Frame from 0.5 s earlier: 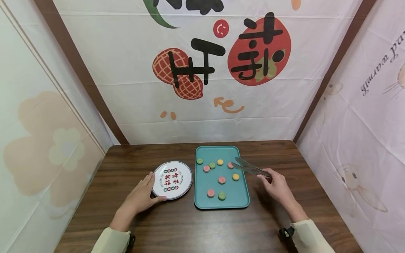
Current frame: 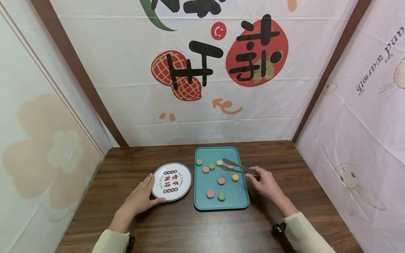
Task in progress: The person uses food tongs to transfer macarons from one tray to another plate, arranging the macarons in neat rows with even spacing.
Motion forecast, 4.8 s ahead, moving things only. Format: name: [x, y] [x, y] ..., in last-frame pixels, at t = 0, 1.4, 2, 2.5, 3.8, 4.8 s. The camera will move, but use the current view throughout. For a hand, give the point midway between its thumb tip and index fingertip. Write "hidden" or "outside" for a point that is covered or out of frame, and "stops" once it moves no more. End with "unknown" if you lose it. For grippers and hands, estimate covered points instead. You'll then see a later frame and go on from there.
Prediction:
metal food tongs: [241, 169] [223, 163] [220, 162] [217, 162] [214, 162] [213, 162]
right hand: [238, 173] [221, 166] [218, 164] [215, 163] [213, 164] [212, 164]

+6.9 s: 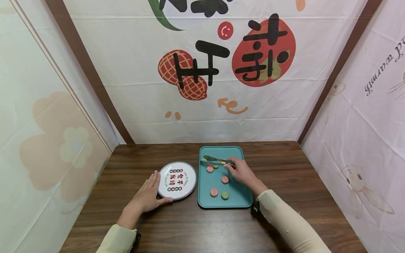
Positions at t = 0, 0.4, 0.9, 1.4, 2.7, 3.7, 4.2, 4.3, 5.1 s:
metal food tongs: [218, 162] [219, 162] [218, 162] [218, 161] [211, 164] [202, 167] [198, 168] [196, 168] [190, 169]
green macaron: [203, 161] [204, 160] [203, 160] [202, 160] [194, 162] [186, 166] [181, 167] [180, 168] [173, 170]
right hand: [216, 163] [217, 163] [216, 163] [216, 163] [209, 165] [200, 169] [196, 169] [195, 169] [188, 171]

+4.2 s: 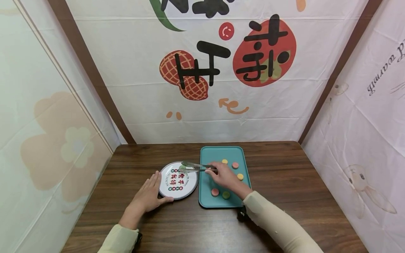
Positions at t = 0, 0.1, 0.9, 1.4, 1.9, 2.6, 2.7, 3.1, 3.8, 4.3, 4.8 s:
metal food tongs: [199, 168] [197, 168] [191, 169] [189, 169] [187, 170] [187, 170] [187, 170] [189, 170] [201, 165] [209, 164] [215, 163]
green macaron: [182, 167] [181, 168] [174, 170] [172, 170] stops
right hand: [197, 169] [196, 169] [189, 171] [186, 172] [185, 173] [184, 173] [184, 173] [187, 172] [199, 167] [206, 166] [214, 165]

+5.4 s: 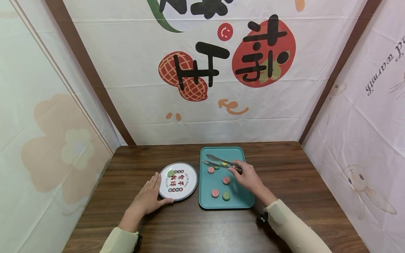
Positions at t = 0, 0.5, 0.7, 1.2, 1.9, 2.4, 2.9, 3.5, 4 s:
metal food tongs: [223, 163] [229, 162] [230, 162] [233, 166] [233, 168] [233, 168] [232, 168] [231, 167] [227, 168]
right hand: [221, 166] [227, 166] [229, 166] [231, 169] [231, 171] [230, 171] [230, 170] [229, 170] [225, 169]

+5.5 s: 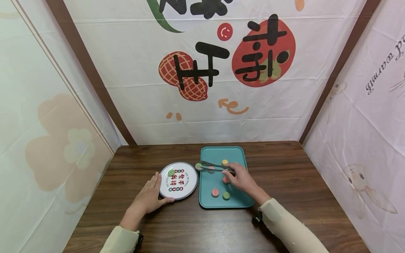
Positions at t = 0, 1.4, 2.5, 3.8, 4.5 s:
metal food tongs: [216, 167] [204, 169] [198, 169] stops
green macaron: [199, 167] [187, 168] [181, 170] stops
right hand: [214, 169] [202, 171] [196, 171] stops

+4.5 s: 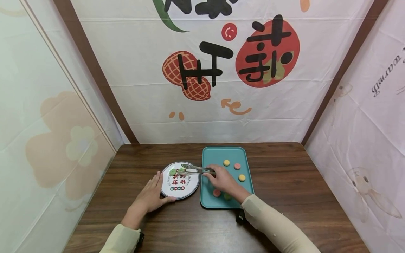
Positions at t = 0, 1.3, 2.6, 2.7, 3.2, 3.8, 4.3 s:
metal food tongs: [197, 169] [210, 168] [225, 168] [226, 168] [229, 170] stops
right hand: [195, 172] [209, 170] [224, 170] [225, 170] [228, 173] stops

